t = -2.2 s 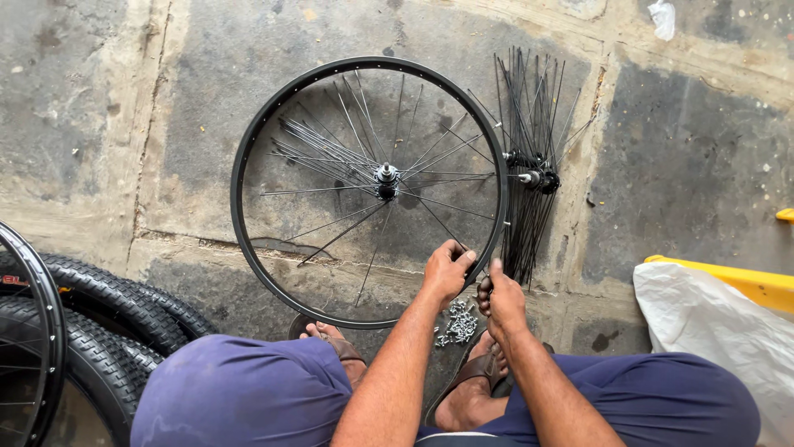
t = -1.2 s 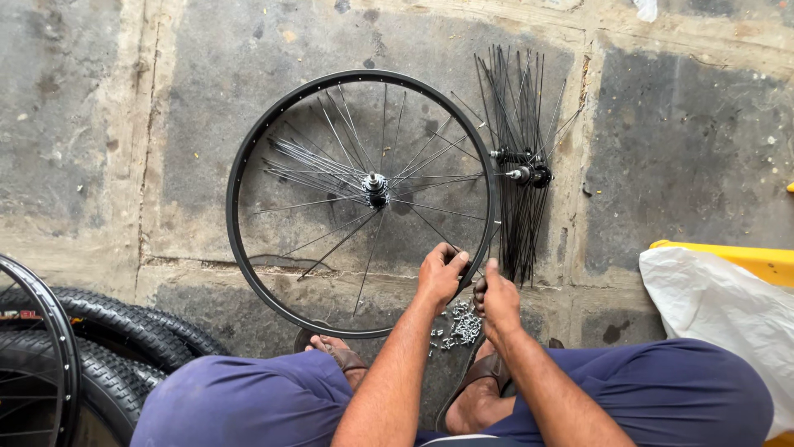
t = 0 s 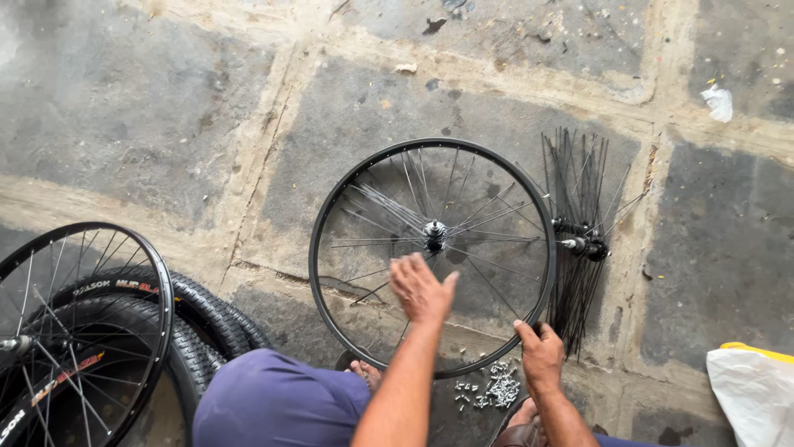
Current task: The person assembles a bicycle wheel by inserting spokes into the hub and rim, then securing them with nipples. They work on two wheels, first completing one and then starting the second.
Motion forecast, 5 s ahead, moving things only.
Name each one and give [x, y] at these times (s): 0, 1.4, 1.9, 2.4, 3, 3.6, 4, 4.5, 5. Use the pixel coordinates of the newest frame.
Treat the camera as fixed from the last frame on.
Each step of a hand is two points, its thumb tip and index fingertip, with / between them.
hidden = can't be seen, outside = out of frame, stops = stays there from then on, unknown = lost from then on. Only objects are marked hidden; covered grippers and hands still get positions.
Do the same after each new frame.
partly laced black bicycle wheel: [433, 257] [434, 270] [433, 269] [426, 270] [418, 267] [419, 265] [420, 264] [420, 261] [409, 259]
left hand: [451, 267]/[417, 245] [416, 260]/[416, 251] [448, 256]/[441, 259] [395, 240]/[387, 236] [445, 306]/[440, 321] [508, 314]/[508, 316] [520, 307]/[519, 311] [523, 306]/[521, 311] [516, 299]/[515, 307]
right hand: [519, 322]/[519, 326] [532, 311]/[542, 312] [530, 311]/[540, 310] [523, 314]/[531, 315] [513, 305]/[522, 308] [548, 313]/[547, 304] [591, 329]/[586, 325] [580, 331]/[582, 328] [543, 332]/[543, 327]

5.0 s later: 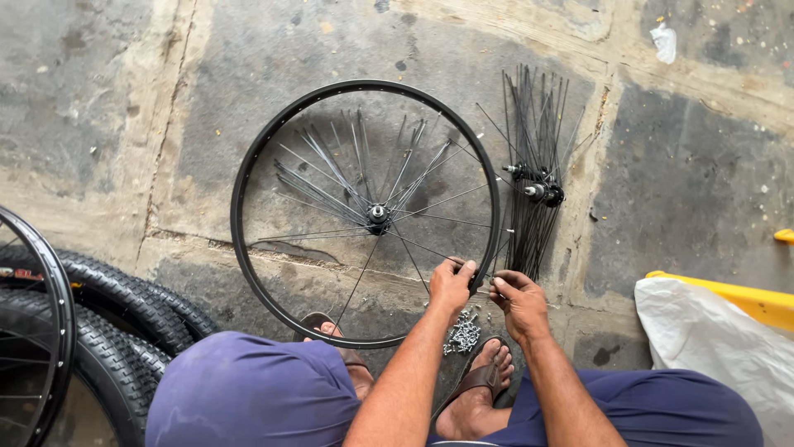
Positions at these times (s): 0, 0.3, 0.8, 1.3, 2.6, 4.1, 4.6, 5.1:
partly laced black bicycle wheel: [366, 215] [365, 215] [365, 215] [365, 215] [385, 207] [381, 199] stops
left hand: [479, 250]/[477, 258] [477, 251]/[476, 259] [475, 250]/[475, 259] [474, 250]/[474, 258] [472, 275]/[462, 272] [492, 253]/[491, 261] stops
right hand: [498, 277]/[498, 272] [491, 276]/[491, 272] [489, 266]/[483, 284] [490, 265]/[481, 281] [505, 249]/[501, 256] [505, 289]/[504, 285] [495, 283]/[498, 284] [494, 284]/[496, 278]

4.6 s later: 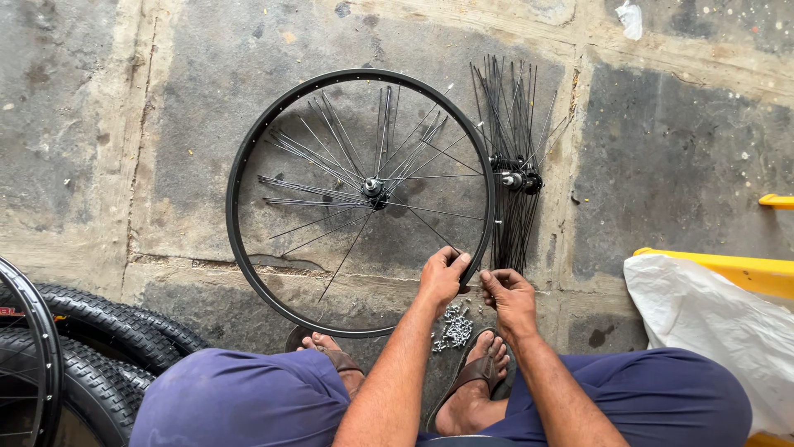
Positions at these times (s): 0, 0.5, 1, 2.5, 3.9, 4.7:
left hand: [474, 244]/[474, 255] [472, 246]/[472, 256] [472, 247]/[471, 256] [464, 246]/[461, 254] [464, 251]/[466, 257] [365, 218]/[361, 229]
right hand: [485, 274]/[488, 275] [485, 276]/[486, 270] [487, 266]/[479, 277] [482, 271]/[469, 273] [476, 276]/[477, 269] [465, 240]/[468, 251]

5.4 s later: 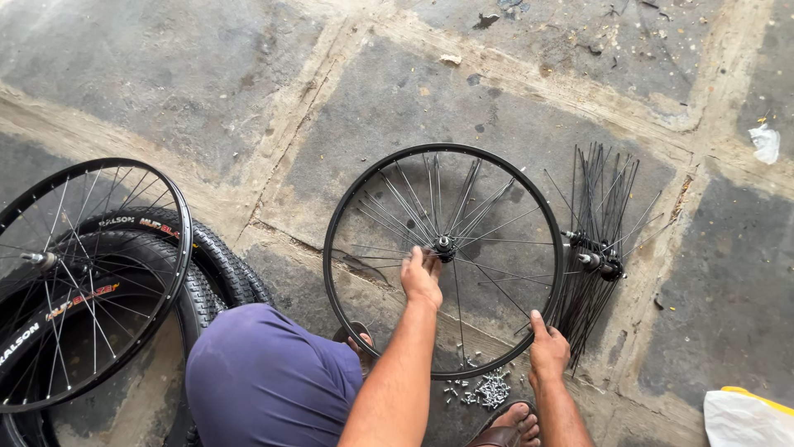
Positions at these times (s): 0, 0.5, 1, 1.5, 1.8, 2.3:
left hand: [412, 234]/[417, 235] [415, 228]/[422, 222] [432, 289]/[421, 297] [516, 324]/[515, 329] [537, 316]/[532, 326] [540, 317]/[536, 326]
right hand: [533, 309]/[532, 323] [531, 310]/[530, 322] [528, 305]/[536, 317] [560, 314]/[557, 316] [594, 353]/[593, 346] [602, 361]/[600, 351]

